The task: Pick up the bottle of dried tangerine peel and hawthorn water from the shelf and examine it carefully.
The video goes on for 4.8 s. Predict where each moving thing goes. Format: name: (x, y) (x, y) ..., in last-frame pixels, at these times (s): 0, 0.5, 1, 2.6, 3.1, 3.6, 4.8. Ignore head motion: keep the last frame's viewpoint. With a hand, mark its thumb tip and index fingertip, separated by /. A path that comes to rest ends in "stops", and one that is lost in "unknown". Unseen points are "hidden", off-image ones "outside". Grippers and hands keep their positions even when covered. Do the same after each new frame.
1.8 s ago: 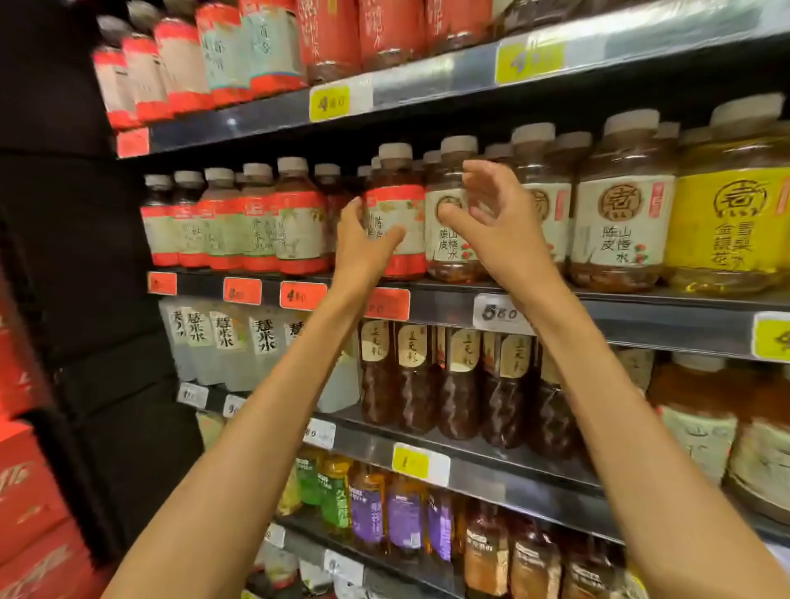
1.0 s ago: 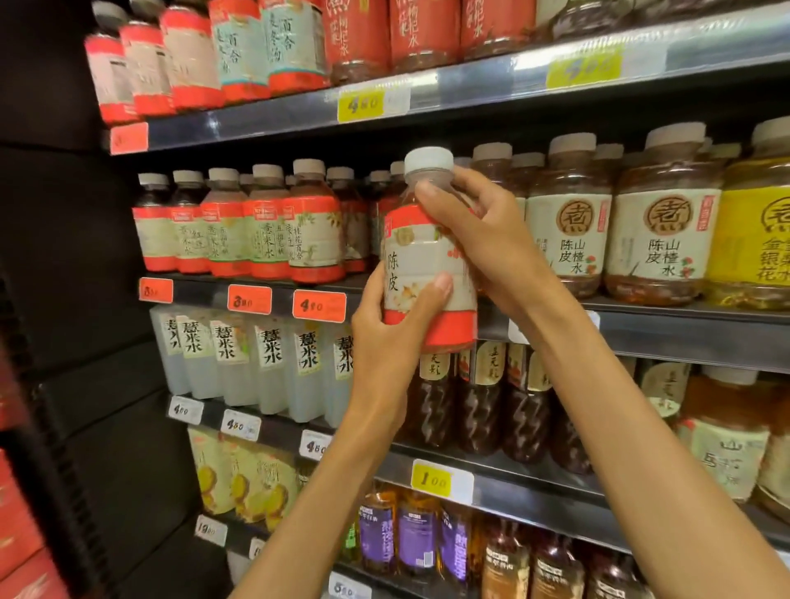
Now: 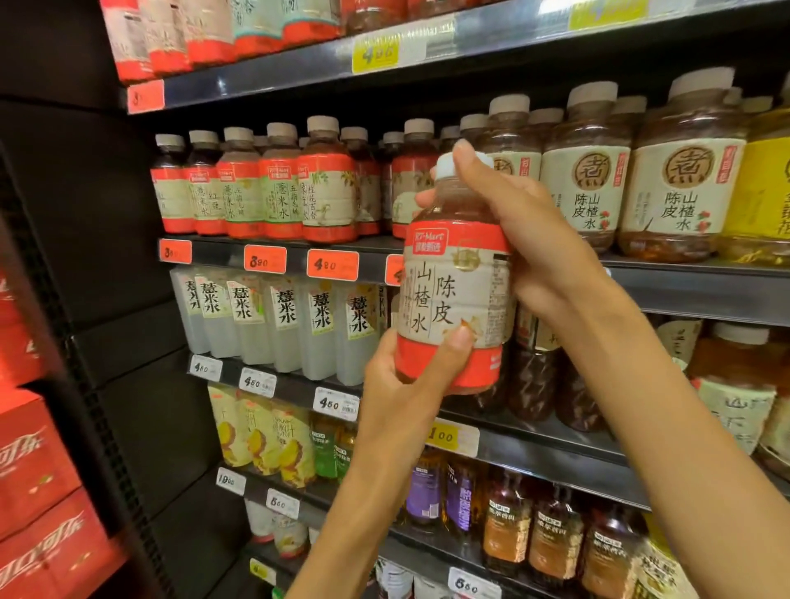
red-labeled tangerine peel hawthorn water bottle: (454, 279) (453, 295) (429, 312) (452, 317) (435, 320) (426, 322) (419, 249)
left hand: (471, 340)/(457, 309) (456, 346)/(450, 321) (405, 337)/(477, 346) (413, 312)/(459, 316) (368, 293)/(484, 337) (411, 330)/(474, 337) (445, 329)/(391, 247)
right hand: (450, 155)/(420, 198) (448, 178)/(427, 211) (415, 204)/(376, 223) (441, 192)/(428, 217) (425, 226)/(419, 239) (413, 233)/(405, 246) (408, 205)/(419, 142)

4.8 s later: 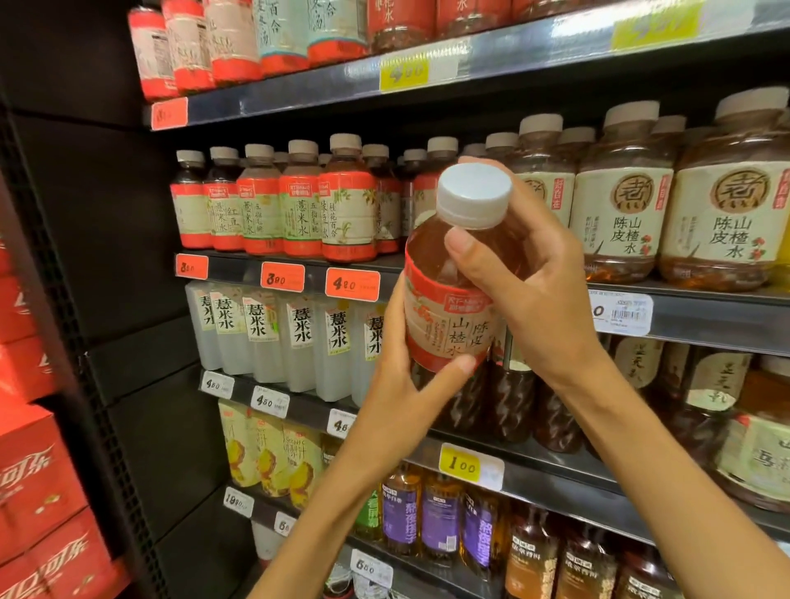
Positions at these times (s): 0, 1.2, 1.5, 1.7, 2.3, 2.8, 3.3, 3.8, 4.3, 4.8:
red-labeled tangerine peel hawthorn water bottle: (457, 278) (441, 199) (441, 199) stops
cream-labeled tangerine peel hawthorn water bottle: (543, 193) (543, 193) (543, 193) (543, 193) (543, 193) (543, 193) (543, 193) (510, 194) (512, 227) (523, 310)
left hand: (478, 361)/(419, 271) (463, 251)/(442, 227) (469, 254)/(438, 224) (467, 257)/(436, 226) (454, 261)/(435, 216) (457, 262)/(428, 196) (453, 240)/(441, 184) (485, 270)/(467, 213) (528, 337)/(513, 282) (489, 382)/(524, 342)
right hand: (447, 231)/(460, 165) (440, 160)/(451, 105) (444, 166)/(454, 114) (445, 169)/(455, 117) (450, 181)/(456, 139) (473, 195)/(472, 139) (506, 167)/(575, 125) (472, 189)/(517, 133) (507, 179)/(529, 153) (561, 174)/(493, 204)

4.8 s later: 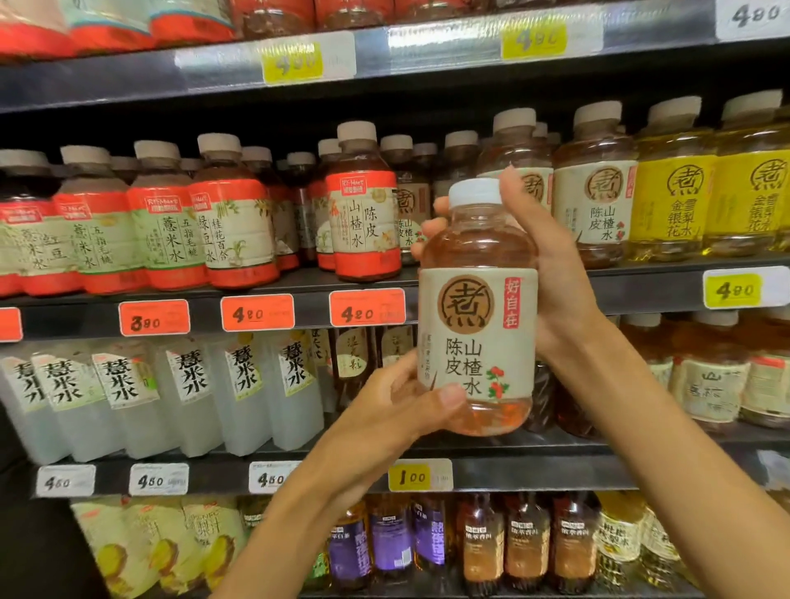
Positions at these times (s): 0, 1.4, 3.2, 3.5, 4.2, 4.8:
cream-labeled tangerine peel hawthorn water bottle: (478, 315) (466, 333) hidden (475, 345) (449, 306) (457, 321)
right hand: (497, 176)/(434, 210) (449, 206)/(404, 220) unknown

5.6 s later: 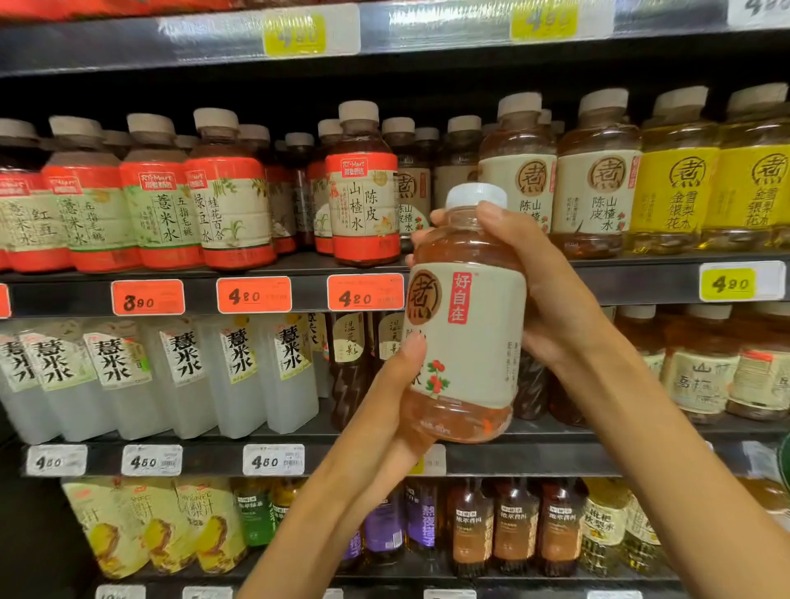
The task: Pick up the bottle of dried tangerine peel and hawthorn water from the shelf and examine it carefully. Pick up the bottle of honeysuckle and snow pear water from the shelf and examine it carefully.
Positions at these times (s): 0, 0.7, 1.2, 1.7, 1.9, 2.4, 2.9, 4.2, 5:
cream-labeled tangerine peel hawthorn water bottle: (465, 319) (488, 313) (475, 280) (469, 233) (448, 228) (459, 183) (448, 187) (442, 185) (442, 185)
cream-labeled tangerine peel hawthorn water bottle: (518, 177) (518, 177) (518, 177) (518, 177) (518, 177) (518, 177) (518, 177) (518, 177) (575, 170)
left hand: (448, 349)/(472, 319) (434, 316)/(476, 307) (497, 320)/(500, 292) (531, 311)/(454, 223) (490, 274)/(445, 223) (467, 239)/(415, 177) (476, 253)/(413, 183) (503, 243)/(485, 193) (561, 236)/(496, 166)
right hand: (470, 212)/(430, 225) (499, 163)/(455, 209) (480, 163)/(446, 168) (453, 136)/(455, 129) (467, 108)/(436, 118) (466, 86)/(478, 60) (453, 109)/(466, 82) (527, 126)/(548, 127) (525, 165)/(555, 101)

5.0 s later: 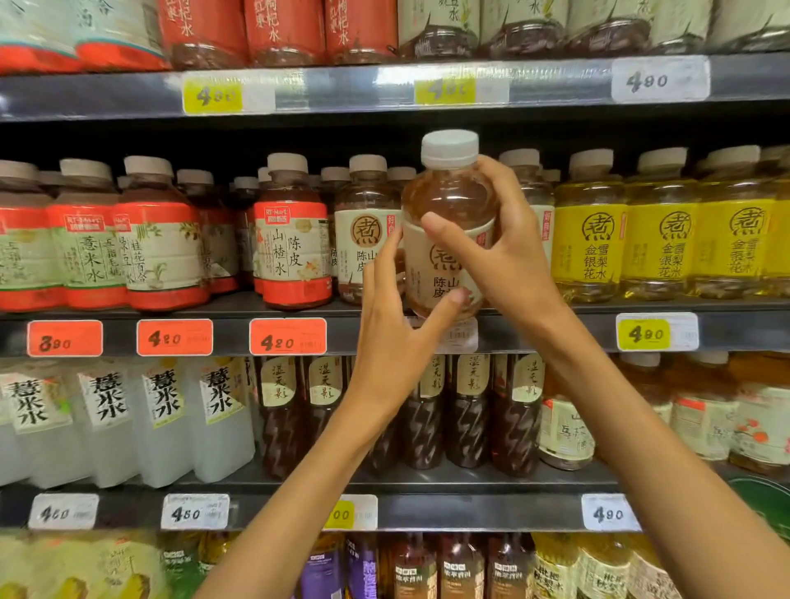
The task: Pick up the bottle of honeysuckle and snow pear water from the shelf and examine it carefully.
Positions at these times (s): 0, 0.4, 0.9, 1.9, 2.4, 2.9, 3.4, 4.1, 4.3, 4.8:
cream-labeled tangerine peel hawthorn water bottle: (448, 231) (497, 293) (489, 347) (477, 414) (452, 415) (427, 418) (418, 417) (419, 443) (419, 427) (421, 393)
left hand: (464, 288)/(405, 219) (483, 339)/(465, 306) (470, 365)/(458, 335) (440, 378)/(509, 380) (434, 390)/(471, 375) (382, 378)/(432, 374) (386, 379)/(474, 392) (431, 402)/(437, 444) (391, 404)/(462, 418) (446, 411)/(446, 381)
right hand: (423, 220)/(452, 162) (530, 186)/(457, 194) (465, 237)/(447, 248) (477, 240)/(433, 266) (447, 246)/(424, 279) (440, 260)/(421, 257) (443, 270)/(414, 279) (439, 304)/(418, 349) (443, 289)/(434, 305) (425, 279)/(417, 262)

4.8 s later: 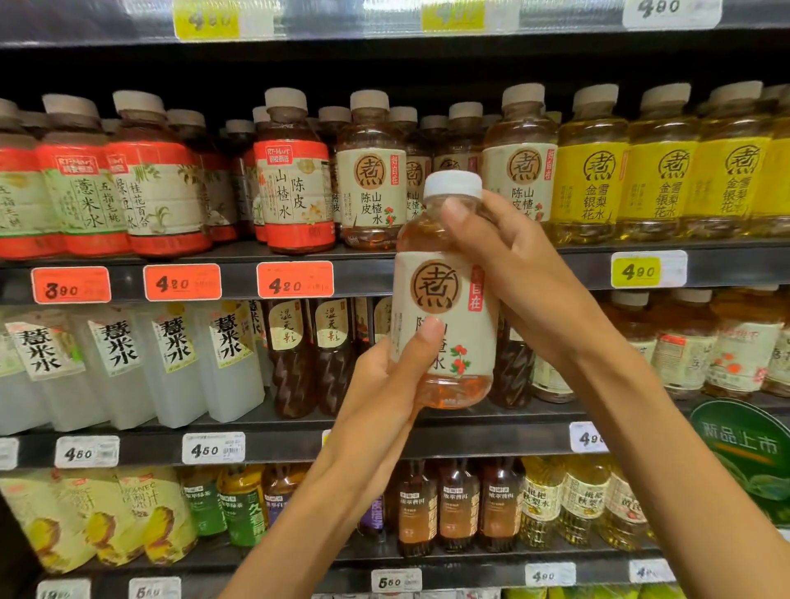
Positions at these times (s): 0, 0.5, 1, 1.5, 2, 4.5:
cream-labeled tangerine peel hawthorn water bottle: (446, 294) (455, 288) (452, 298) (454, 281) (464, 302) (456, 310)
left hand: (457, 330)/(452, 313) (476, 366)/(447, 281) (467, 376)/(448, 288) (470, 306)/(454, 287) (404, 296)/(456, 292) (460, 302)/(488, 296)
right hand: (438, 206)/(426, 195) (452, 280)/(448, 168) (458, 272)/(443, 175) (442, 197)/(452, 176) (458, 192)/(444, 199) (445, 214)/(413, 239)

